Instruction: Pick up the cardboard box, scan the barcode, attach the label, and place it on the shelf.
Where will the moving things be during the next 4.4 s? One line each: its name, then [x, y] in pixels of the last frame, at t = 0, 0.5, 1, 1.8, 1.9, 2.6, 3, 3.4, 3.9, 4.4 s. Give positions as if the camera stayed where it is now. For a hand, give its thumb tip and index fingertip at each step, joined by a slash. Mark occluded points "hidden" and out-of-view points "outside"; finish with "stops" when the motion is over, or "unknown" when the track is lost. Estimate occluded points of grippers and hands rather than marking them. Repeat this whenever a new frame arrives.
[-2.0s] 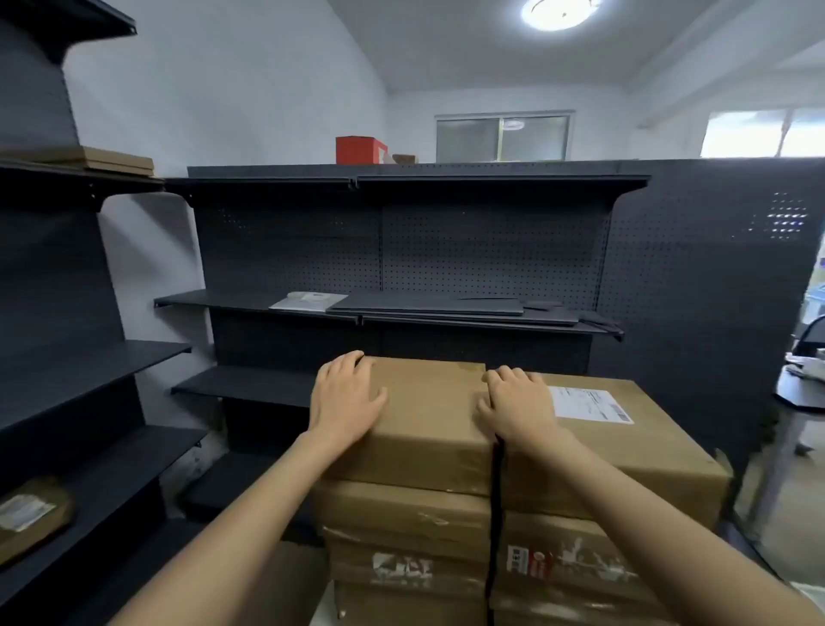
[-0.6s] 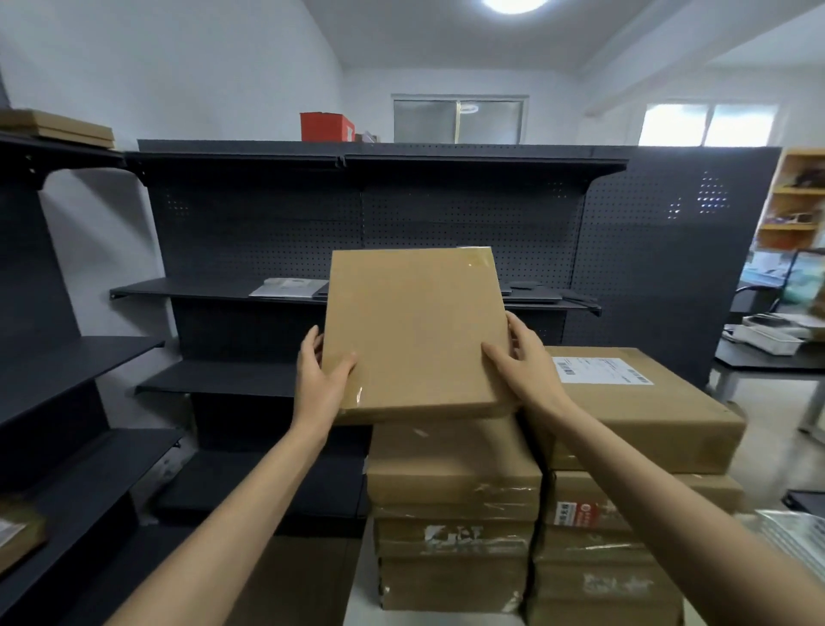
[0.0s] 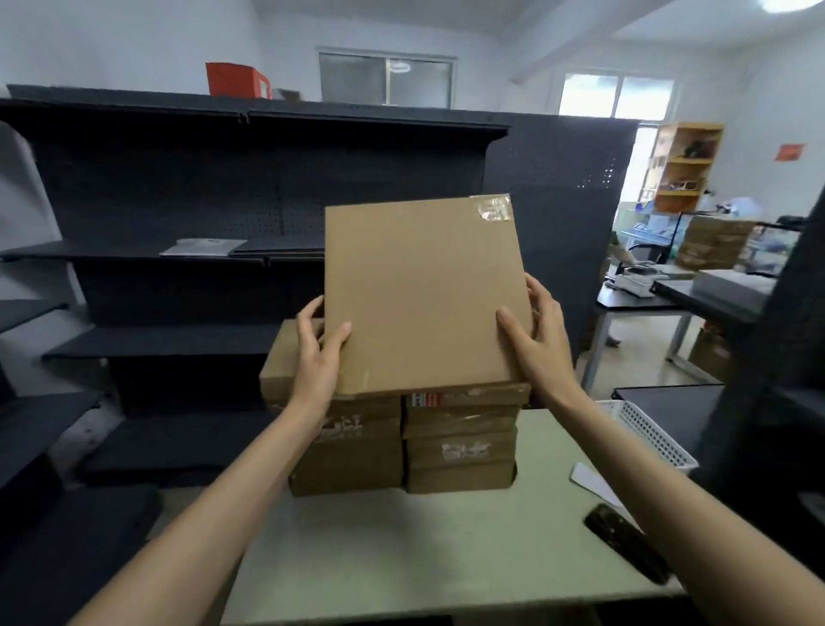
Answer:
cardboard box with shipping label: [423, 297] [574, 463] [545, 532] [444, 517] [443, 515] [510, 550] [506, 563] [512, 569] [523, 570] [538, 564]
left hand: [344, 319]/[327, 296] [476, 448]/[457, 437] [491, 505]/[473, 520] [451, 498]/[392, 473] [454, 499]/[404, 470] [481, 558]/[458, 531] [461, 569]/[429, 556] [479, 574]/[436, 553] [496, 581]/[451, 576] [506, 576]/[467, 571]
right hand: [500, 310]/[524, 275] [679, 489]/[677, 453] [617, 552]/[625, 530] [473, 489]/[479, 472] [466, 475]/[474, 458] [552, 509]/[563, 503] [562, 533]/[568, 529] [569, 545]/[559, 536] [624, 544]/[627, 528] [626, 562]/[651, 546]

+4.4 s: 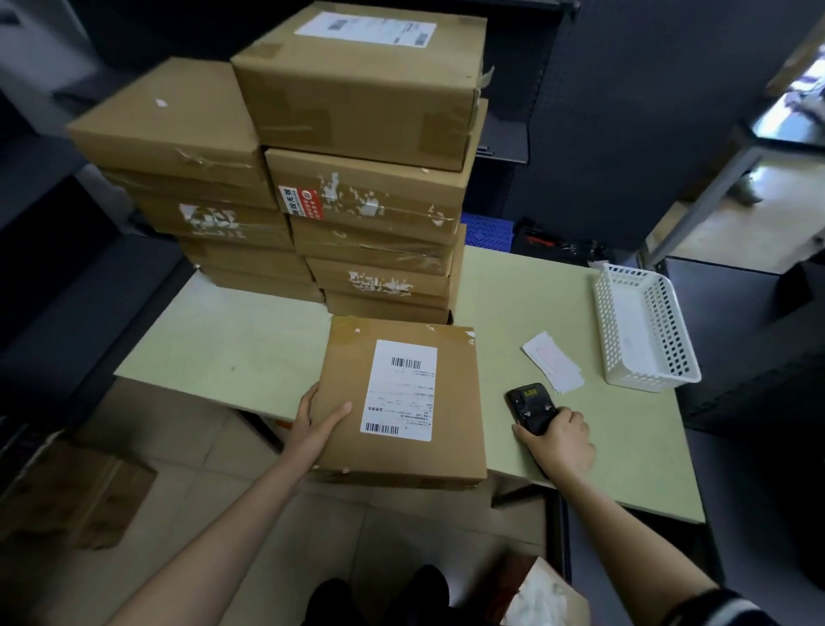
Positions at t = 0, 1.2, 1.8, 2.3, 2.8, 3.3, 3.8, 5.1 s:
cardboard box with shipping label: [401, 401] [254, 366] [265, 379] [355, 394] [412, 386] [425, 385] [437, 384] [428, 389]
black handheld barcode scanner: [539, 421] [385, 428] [360, 453] [478, 446] [542, 431] [561, 418] stops
white sticker label with red print: [552, 361] [552, 361] [552, 361] [552, 361] [552, 361] [552, 361] [545, 352] [481, 321]
left hand: [348, 403]/[323, 384] [213, 363]/[176, 319] [222, 370]/[190, 326] [301, 377]/[287, 355] [350, 375]/[336, 366] [380, 378]/[348, 357] [392, 380]/[357, 360] [437, 333]/[436, 336]
right hand: [516, 427]/[558, 422] [363, 407]/[410, 424] [355, 431]/[395, 424] [465, 445]/[511, 420] [519, 439]/[558, 422] [535, 415]/[564, 398] [561, 373]/[569, 363] [505, 327]/[495, 329]

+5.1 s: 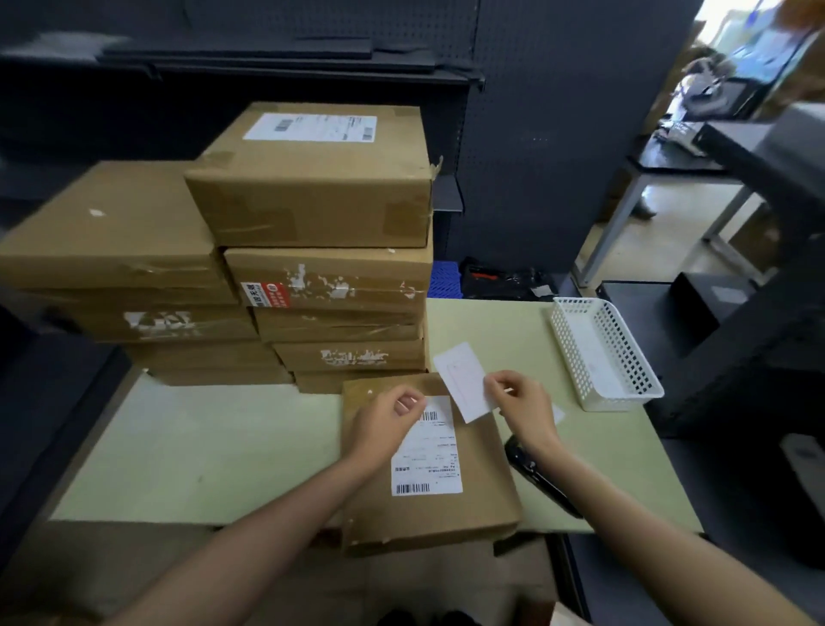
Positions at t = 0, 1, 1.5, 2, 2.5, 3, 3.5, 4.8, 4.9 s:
white sticker label with red print: [464, 381] [411, 368] [413, 371] [425, 363] [422, 355] [421, 355] [424, 360] [429, 398] [437, 398]
left hand: [425, 402]/[425, 405] [390, 367]/[393, 378] [394, 369]/[398, 379] [413, 388]/[415, 399] [408, 382]/[411, 391] [408, 382]/[411, 391] [414, 386]/[407, 378] [398, 387]/[400, 391] [405, 387]/[406, 392]
right hand: [489, 383]/[480, 387] [450, 390]/[445, 400] [439, 392]/[435, 397] [448, 386]/[445, 399] [452, 391]/[446, 397] [449, 395]/[446, 398] [447, 398]/[448, 400] [512, 426]/[511, 430] [525, 427]/[526, 433]

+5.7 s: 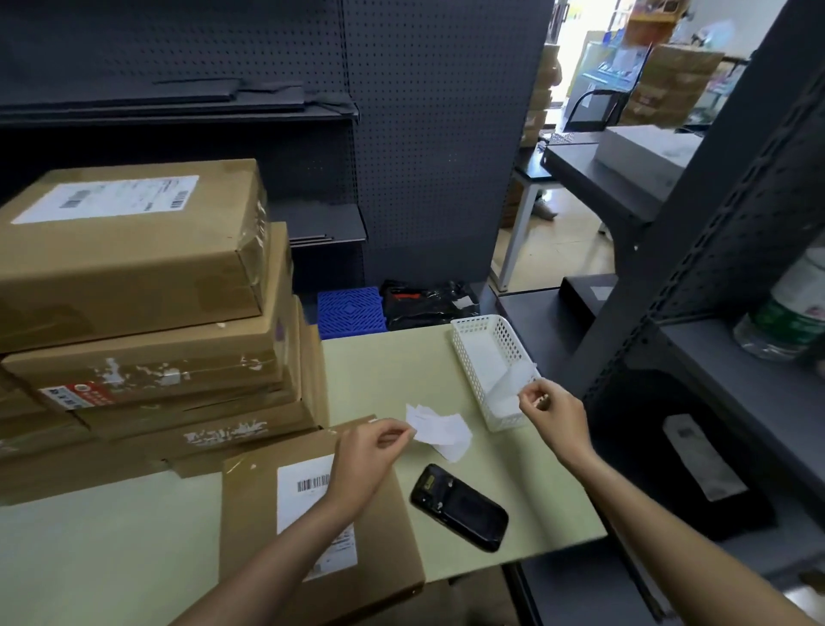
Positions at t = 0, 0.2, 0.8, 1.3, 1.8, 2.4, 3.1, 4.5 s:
cardboard box with shipping label: [320, 523] [320, 523] [320, 523] [320, 523] [320, 523] [320, 523] [320, 523] [323, 545]
white sticker label with red print: [434, 427] [439, 423] [388, 428] [339, 444] [343, 432] [350, 438] [346, 439] [344, 452]
left hand: [410, 434]/[413, 431] [410, 429]/[416, 425] [355, 443]/[354, 437] [308, 458]/[309, 458] [312, 445]/[313, 446] [318, 445]/[319, 448] [329, 456]/[315, 429] [232, 559]/[221, 547]
right hand: [522, 402]/[523, 407] [523, 378]/[524, 388] [423, 411]/[425, 430] [395, 409]/[400, 437] [373, 419]/[381, 431] [371, 429]/[382, 434] [364, 442]/[363, 414] [387, 485]/[386, 475]

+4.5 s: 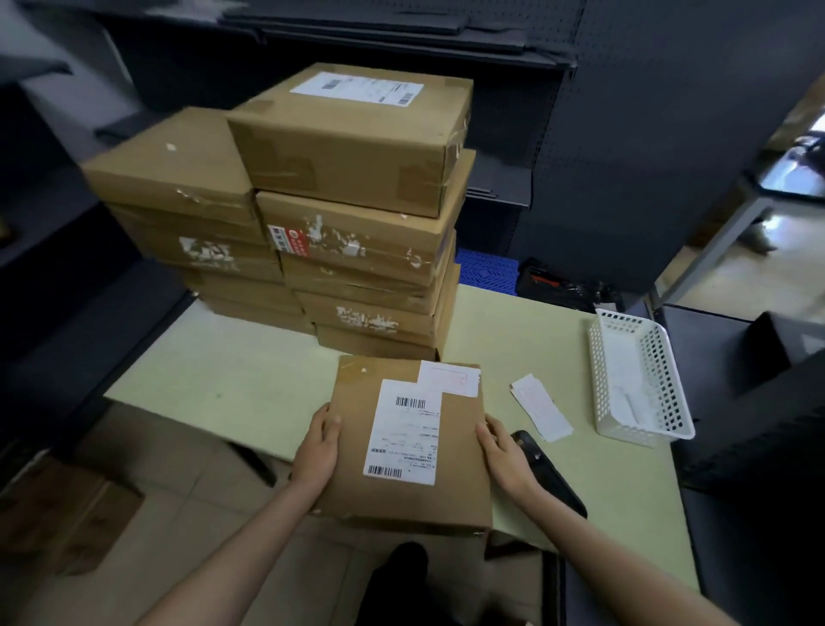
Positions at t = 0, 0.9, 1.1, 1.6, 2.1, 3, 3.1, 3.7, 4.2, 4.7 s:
cardboard box with shipping label: [405, 443] outside outside hidden hidden outside outside outside outside outside
white sticker label with red print: [449, 378] outside outside hidden hidden outside outside outside outside outside
left hand: [337, 415]/[330, 404] outside outside unknown
right hand: [477, 423]/[477, 416] [110, 379]/[118, 353] outside outside outside outside outside outside outside outside

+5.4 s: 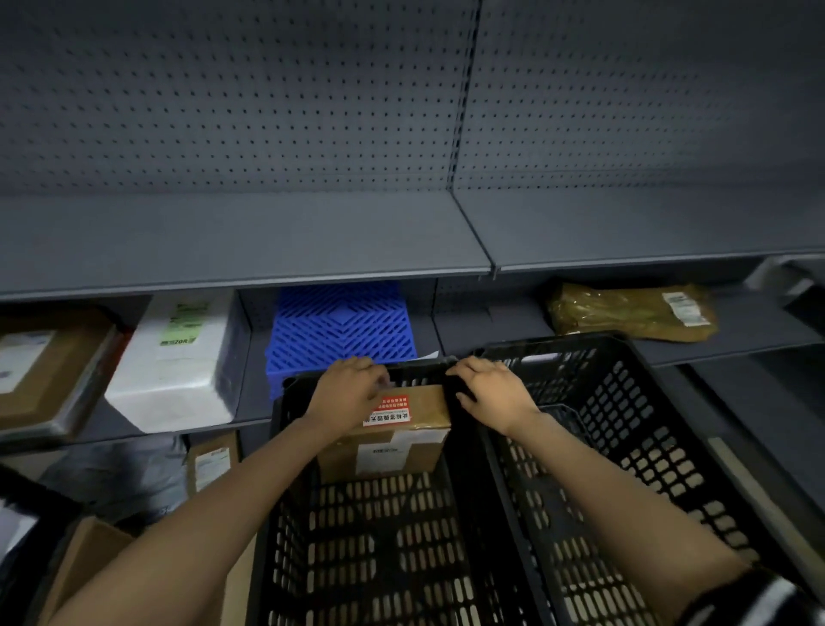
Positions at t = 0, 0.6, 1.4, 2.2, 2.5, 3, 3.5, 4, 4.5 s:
left hand: [384, 386]/[388, 377] [748, 499]/[756, 484] unknown
right hand: [458, 392]/[446, 366] outside/[810, 478] unknown

